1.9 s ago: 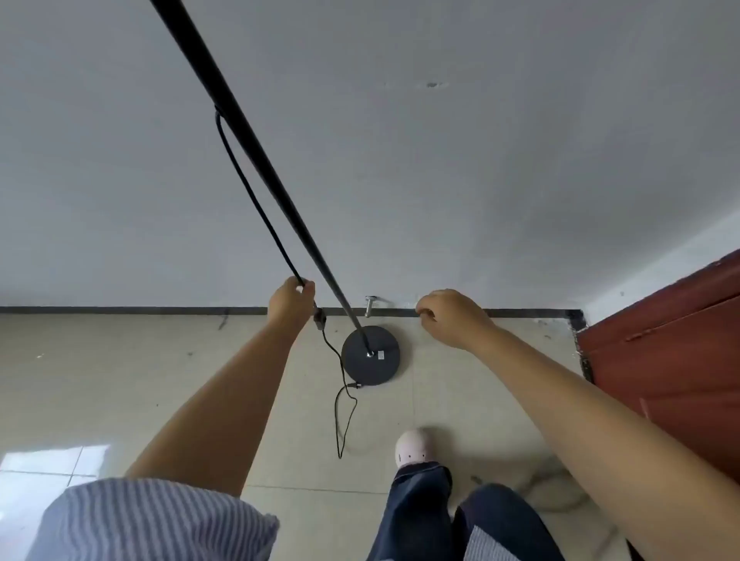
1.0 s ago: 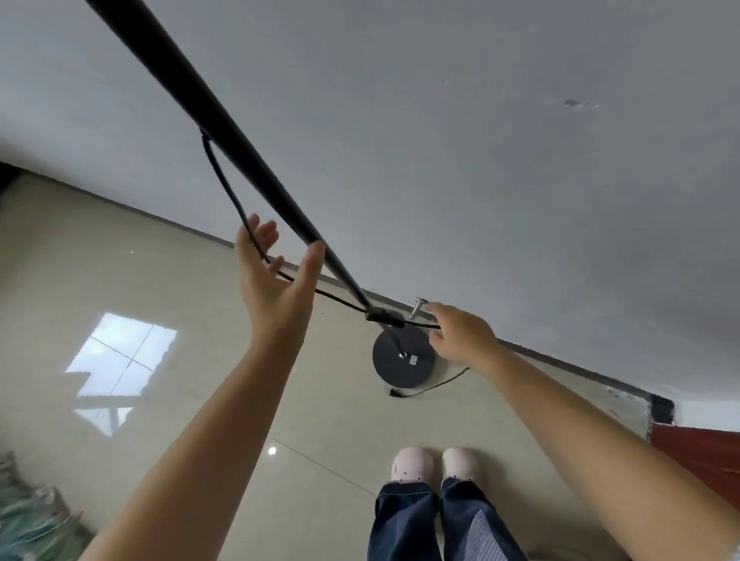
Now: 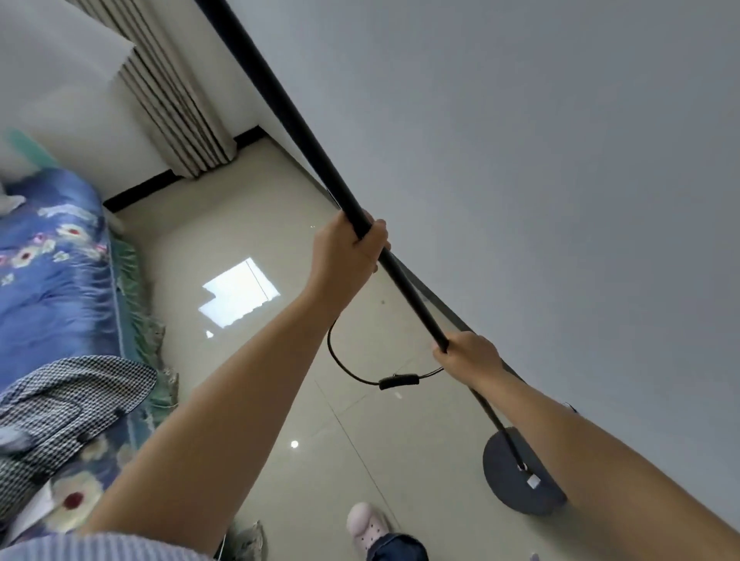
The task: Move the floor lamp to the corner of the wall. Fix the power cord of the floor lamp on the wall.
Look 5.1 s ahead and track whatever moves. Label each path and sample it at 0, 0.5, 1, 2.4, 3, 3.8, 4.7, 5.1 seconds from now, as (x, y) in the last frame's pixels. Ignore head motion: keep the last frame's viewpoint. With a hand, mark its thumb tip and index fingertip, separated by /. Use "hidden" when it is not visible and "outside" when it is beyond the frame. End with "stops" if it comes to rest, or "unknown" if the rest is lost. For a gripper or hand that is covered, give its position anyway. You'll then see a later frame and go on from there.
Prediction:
black floor lamp: (393, 271) (199, 190) (141, 106) (162, 35) (182, 42) (193, 44) (223, 58) (223, 79)
black power cord with inline switch: (400, 381) (201, 291) (122, 155) (125, 30) (133, 14) (180, 20) (185, 28) (148, 26)
left hand: (373, 222)/(379, 240) (124, 137)/(110, 135) (57, 33)/(45, 29) outside outside outside outside/(165, 2) (148, 36)/(155, 25)
right hand: (437, 345)/(453, 361) (260, 264)/(262, 262) (169, 152)/(167, 147) (151, 40)/(153, 42) (158, 32)/(157, 27) (188, 13)/(190, 22) (191, 29)/(190, 32) (147, 37)/(150, 33)

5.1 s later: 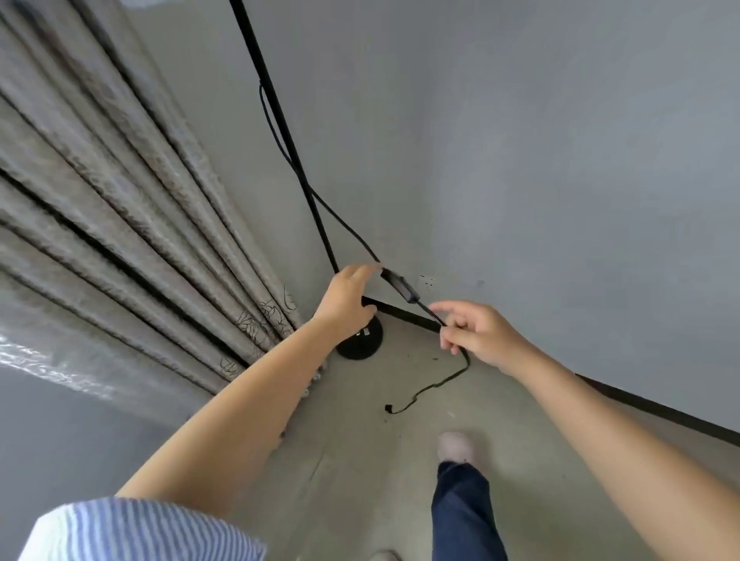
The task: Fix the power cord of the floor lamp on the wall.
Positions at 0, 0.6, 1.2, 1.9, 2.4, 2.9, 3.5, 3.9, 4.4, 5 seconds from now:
black power cord with inline switch: (407, 291) (502, 288) (499, 174) (415, 227) (384, 245) (383, 246) (386, 246) (394, 249) (438, 269) (446, 254)
left hand: (373, 307)/(378, 264) (381, 273)/(364, 268) (419, 254)/(418, 247) (390, 243)/(387, 242) (357, 245)/(358, 245) (348, 262)/(356, 263) (352, 252)/(360, 253) (364, 248)/(371, 246) (428, 267)/(424, 264) (425, 256)/(425, 258)
right hand: (444, 332)/(426, 310) (608, 421)/(597, 438) (534, 284)/(528, 302) (439, 230)/(431, 235) (400, 243)/(400, 244) (398, 241)/(399, 241) (408, 245)/(404, 240) (414, 266)/(409, 264) (448, 276)/(447, 281) (457, 252)/(455, 252)

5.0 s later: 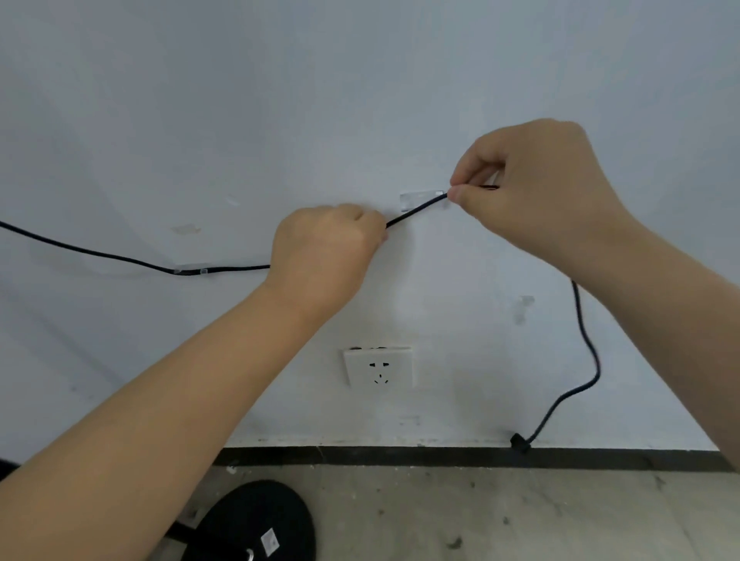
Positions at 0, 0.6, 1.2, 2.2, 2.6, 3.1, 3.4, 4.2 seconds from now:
black power cord with inline switch: (410, 213) (447, 202) (480, 224) (525, 320) (523, 315) (522, 314) (532, 310) (506, 335)
left hand: (346, 259)/(345, 257) (394, 213)/(400, 203) (431, 244)/(459, 211) (504, 296)/(515, 308) (508, 301)/(531, 306) (506, 292)/(518, 304) (509, 294)/(531, 301) (433, 403)/(447, 402)
right hand: (450, 181)/(442, 187) (477, 201)/(482, 207) (528, 281)/(503, 298) (550, 333)/(542, 352) (542, 323)/(541, 339) (541, 318)/(542, 334) (551, 315)/(553, 337) (497, 369)/(482, 374)

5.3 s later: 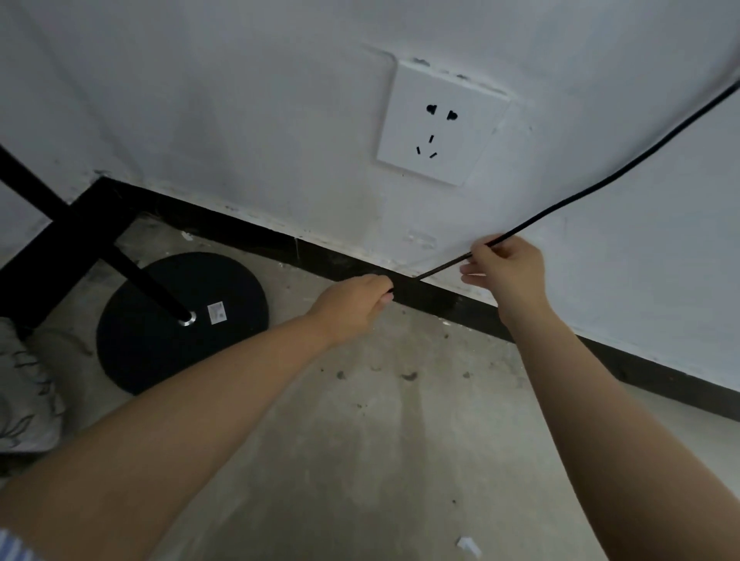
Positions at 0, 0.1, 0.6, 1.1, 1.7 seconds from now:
black power cord with inline switch: (543, 214) (541, 213) (521, 211) (525, 207) (531, 208)
left hand: (386, 291)/(377, 297) (381, 277)/(374, 283) (376, 244)/(377, 247) (376, 247)/(374, 263) (376, 248)/(377, 254)
right hand: (473, 245)/(471, 250) (451, 247)/(452, 253) (447, 232)/(444, 242) (447, 233)/(439, 249) (435, 233)/(430, 246)

